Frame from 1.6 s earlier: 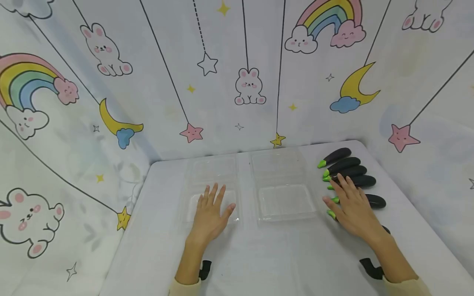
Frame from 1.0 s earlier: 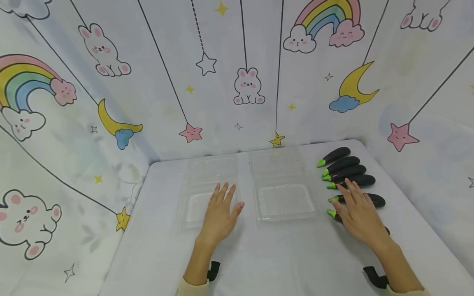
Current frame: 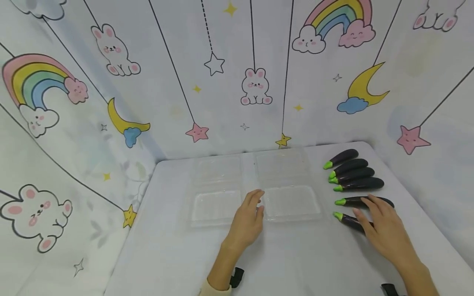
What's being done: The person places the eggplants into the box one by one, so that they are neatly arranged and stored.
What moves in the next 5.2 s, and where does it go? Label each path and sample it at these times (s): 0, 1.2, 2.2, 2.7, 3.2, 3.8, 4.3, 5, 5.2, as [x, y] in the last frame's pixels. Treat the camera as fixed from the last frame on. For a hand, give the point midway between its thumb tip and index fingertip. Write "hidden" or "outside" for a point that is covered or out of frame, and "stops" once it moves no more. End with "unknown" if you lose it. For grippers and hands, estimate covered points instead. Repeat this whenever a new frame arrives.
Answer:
dark purple eggplant with green stem: [361, 226] [363, 227] [364, 224] [363, 220] [360, 210] [354, 202] [347, 197] [334, 192] [331, 191]
left hand: [265, 201] [263, 205] stops
right hand: [363, 206] [369, 224] [365, 227] [364, 223] [363, 213] [356, 206] [349, 201] [336, 194] [333, 194]

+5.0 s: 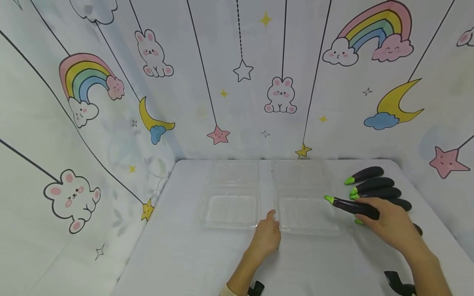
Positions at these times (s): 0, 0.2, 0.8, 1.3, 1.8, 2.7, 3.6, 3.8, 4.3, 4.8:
dark purple eggplant with green stem: [358, 208] [354, 206] [341, 202] [333, 200] [326, 198] [313, 198] [308, 200] stops
right hand: [359, 211] [355, 210] [343, 206] [335, 203] [328, 200] [317, 200] [311, 201] stops

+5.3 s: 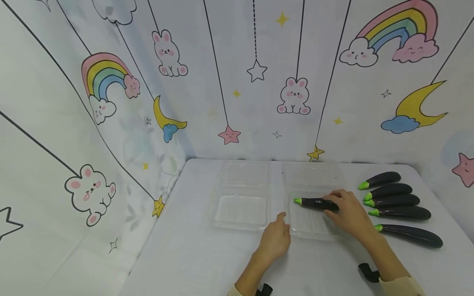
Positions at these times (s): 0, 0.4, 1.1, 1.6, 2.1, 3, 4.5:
right hand: [327, 207] [332, 208] [345, 207] [360, 210] [376, 216] [399, 229] [415, 237]

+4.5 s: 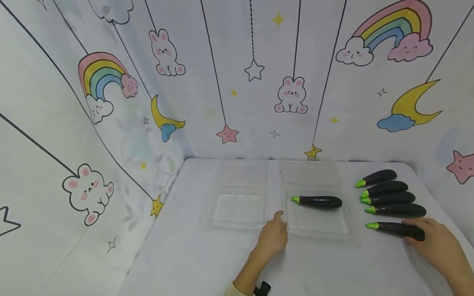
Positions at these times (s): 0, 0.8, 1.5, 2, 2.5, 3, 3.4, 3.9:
dark purple eggplant with green stem: [401, 230] [401, 230] [403, 221] [402, 215] [399, 210] [393, 208] [385, 205] [372, 200]
right hand: [410, 234] [410, 234] [412, 227] [409, 221] [405, 216] [397, 213] [389, 209] [375, 204]

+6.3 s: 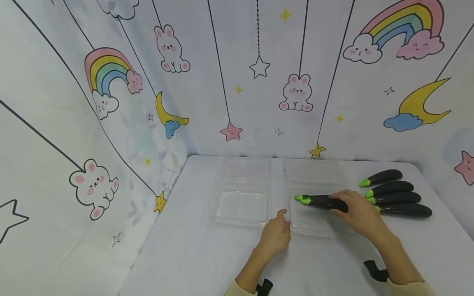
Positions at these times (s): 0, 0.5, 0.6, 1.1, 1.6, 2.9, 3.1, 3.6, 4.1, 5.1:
dark purple eggplant with green stem: [330, 204] [326, 208] [326, 209] [324, 211] stops
right hand: [333, 205] [330, 210] [330, 210] [329, 214] [329, 213] [360, 202] [370, 202] [386, 203] [404, 207] [414, 213]

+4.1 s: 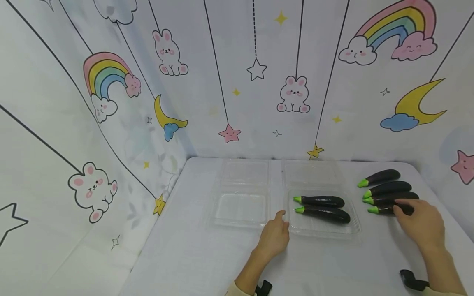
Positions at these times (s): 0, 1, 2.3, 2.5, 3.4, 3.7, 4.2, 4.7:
dark purple eggplant with green stem: [399, 210] [400, 212] [399, 217] [400, 218] [402, 211] [402, 206] [396, 199] [379, 196]
right hand: [402, 206] [411, 213] [410, 222] [410, 223] [413, 217] [412, 211] [405, 204] [386, 200]

